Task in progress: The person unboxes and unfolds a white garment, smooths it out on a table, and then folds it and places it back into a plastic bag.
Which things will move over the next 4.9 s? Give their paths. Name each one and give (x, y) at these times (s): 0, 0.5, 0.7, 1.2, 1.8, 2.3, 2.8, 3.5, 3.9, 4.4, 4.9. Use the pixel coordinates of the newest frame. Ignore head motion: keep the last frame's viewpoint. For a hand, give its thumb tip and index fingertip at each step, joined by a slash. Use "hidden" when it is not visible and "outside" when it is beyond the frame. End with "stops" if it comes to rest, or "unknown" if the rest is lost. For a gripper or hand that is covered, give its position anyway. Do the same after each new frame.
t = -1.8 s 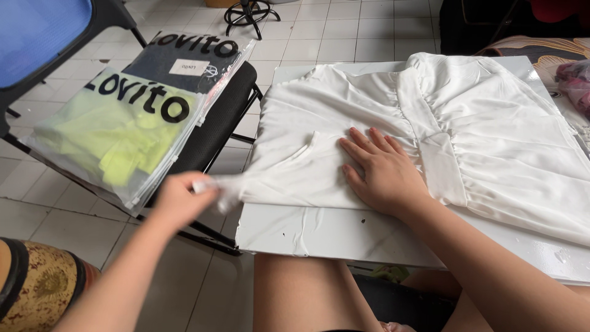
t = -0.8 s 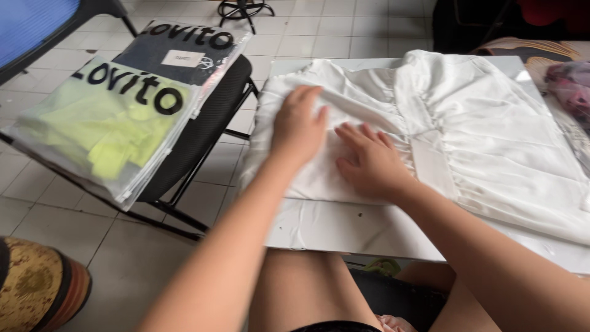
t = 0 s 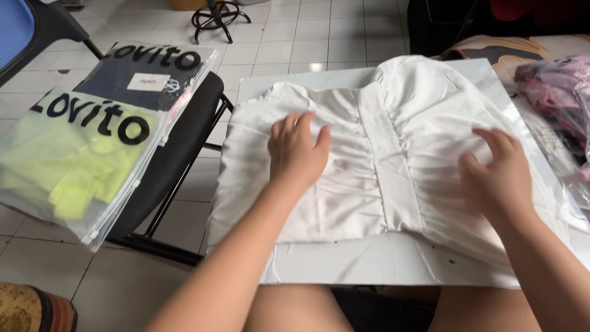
white garment: (387, 161) (379, 165) (389, 170) (386, 178) (387, 150) (388, 154) (397, 163) (419, 163) (417, 164) (411, 167) (411, 164)
left hand: (322, 133)/(309, 118) (346, 113)/(358, 101) (320, 112)/(328, 107) (308, 175)/(314, 165) (309, 139)/(317, 130) (313, 154)/(319, 141) (356, 170)/(356, 147) (280, 95)/(270, 73) (239, 91)/(242, 87) (218, 103)/(210, 107) (234, 103)/(235, 107)
right hand: (470, 154)/(475, 130) (384, 112)/(360, 101) (421, 104)/(422, 95) (484, 176)/(474, 162) (505, 97)/(482, 99) (359, 127)/(353, 112) (382, 143)/(379, 117) (408, 143)/(414, 115) stops

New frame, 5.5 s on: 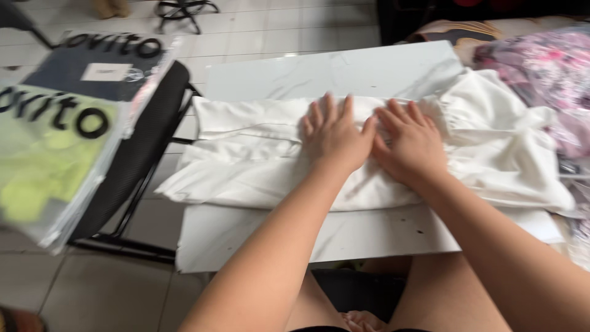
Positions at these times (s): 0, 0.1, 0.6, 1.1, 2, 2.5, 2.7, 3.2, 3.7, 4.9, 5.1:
white garment: (378, 152) (379, 153) (376, 151) (349, 149) (337, 147) (358, 147) (355, 140) (383, 125) (293, 151) (343, 137) (349, 138)
left hand: (370, 115)/(343, 87) (362, 123)/(337, 99) (228, 118)/(217, 96) (298, 133)/(288, 108) (335, 135)/(320, 110) (376, 129)/(353, 102) (400, 119)/(376, 94) (345, 70)/(350, 74) (197, 133)/(257, 123) (237, 108)/(234, 95) (297, 97)/(300, 90)
right hand: (375, 134)/(382, 109) (377, 137)/(384, 110) (366, 136)/(369, 109) (339, 139)/(342, 120) (417, 119)/(469, 102) (466, 116)/(491, 121) (493, 106)/(505, 112) (426, 33)/(434, 32) (325, 109)/(312, 95) (397, 133)/(392, 128) (392, 134)/(387, 114)

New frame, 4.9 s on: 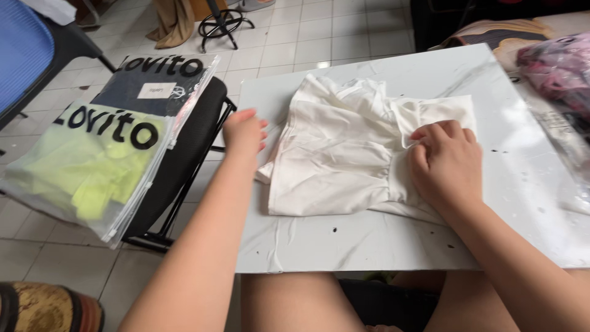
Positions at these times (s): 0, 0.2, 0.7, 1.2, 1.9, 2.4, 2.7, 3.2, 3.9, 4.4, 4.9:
white garment: (364, 152) (372, 153) (375, 150) (375, 158) (365, 159) (359, 160) (356, 164) (357, 159) (364, 161) (373, 154) (369, 154)
left hand: (260, 125)/(257, 112) (316, 114)/(320, 106) (402, 128)/(375, 91) (273, 146)/(242, 130) (325, 147)/(296, 116) (351, 136)/(327, 115) (334, 143)/(312, 117) (337, 142)/(316, 117) (322, 142)/(316, 117) (316, 126)/(303, 104) (306, 154)/(293, 127)
right hand: (422, 147)/(416, 141) (416, 149)/(411, 128) (416, 150)/(412, 130) (416, 152)/(410, 133) (415, 121)/(406, 117) (403, 130)/(420, 108) (403, 141)/(421, 118) (362, 132)/(361, 108) (376, 146)/(385, 121) (381, 142)/(392, 118) (382, 143)/(396, 119)

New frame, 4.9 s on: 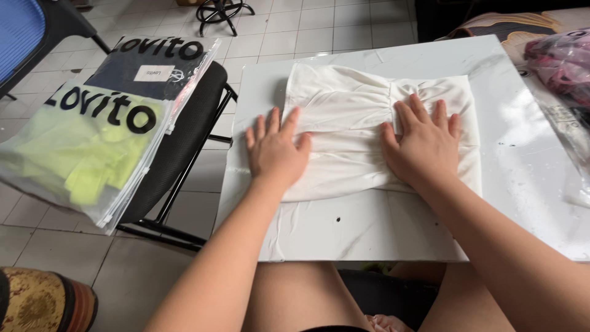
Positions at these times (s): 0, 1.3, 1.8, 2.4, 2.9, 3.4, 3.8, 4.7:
white garment: (373, 134) (374, 137) (450, 119) (476, 142) stops
clear plastic zip bag: hidden hidden outside outside (556, 84) (309, 103) (301, 108) (293, 113)
left hand: (308, 136)/(296, 108) (358, 139)/(354, 99) (432, 111)/(428, 83) (562, 117)/outside (470, 91)/(501, 66) (307, 141)/(309, 115) (293, 146)/(288, 123) (243, 131)/(243, 133)
right hand: (385, 125)/(399, 103) (411, 147)/(426, 118) (541, 147)/outside outside (504, 125)/(491, 94) (341, 176)/(330, 143) (317, 173)/(322, 152) (389, 143)/(378, 147)

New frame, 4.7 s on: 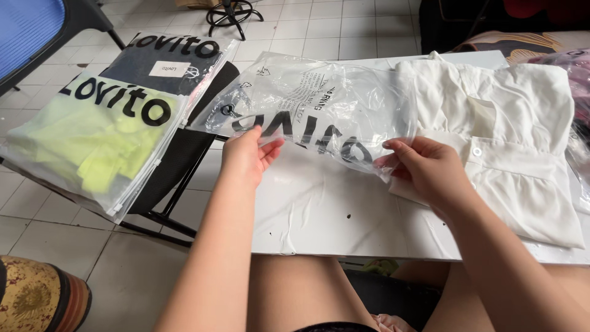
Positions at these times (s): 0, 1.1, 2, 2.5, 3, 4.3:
white garment: (487, 148) (487, 148) (474, 140) (476, 144) (492, 138) (492, 138)
clear plastic zip bag: (309, 111) (276, 118) (275, 118) (283, 123) (343, 115) (334, 109)
left hand: (257, 128)/(254, 131) (318, 165)/(313, 142) (309, 173)/(307, 146) (318, 169)/(322, 149) (320, 173)/(317, 159) (151, 202)/(172, 160)
right hand: (397, 143)/(386, 147) (500, 135)/(495, 123) (487, 157)/(534, 145) (416, 165)/(432, 137) (333, 187)/(325, 139) (306, 179)/(312, 143)

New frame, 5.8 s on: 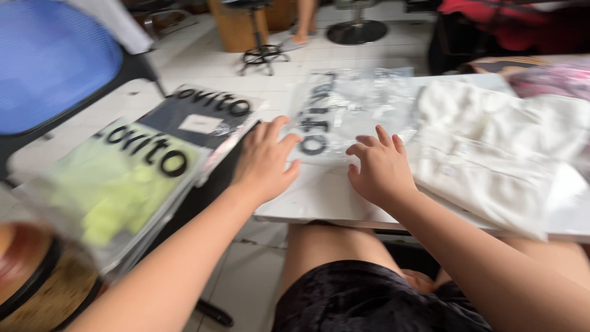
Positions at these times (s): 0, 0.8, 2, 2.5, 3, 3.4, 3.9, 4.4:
white garment: (493, 148) (473, 135) (449, 199) (433, 201) (418, 187) (410, 195) (436, 200) (435, 182)
clear plastic zip bag: (350, 111) (334, 110) (324, 108) (319, 110) (333, 97) (344, 104) (361, 101) (380, 91)
left hand: (295, 163)/(295, 138) (344, 151)/(339, 152) (324, 141)/(326, 136) (330, 138)/(341, 126) (358, 119)/(356, 121) (374, 108)/(374, 106) (388, 128)/(396, 122) (371, 139)/(383, 117)
right hand: (356, 168)/(352, 155) (461, 161)/(469, 156) (446, 135)/(486, 120) (422, 148)/(442, 147) (429, 137)/(419, 130) (411, 148)/(401, 143) (438, 132)/(427, 139) (455, 117)/(446, 116)

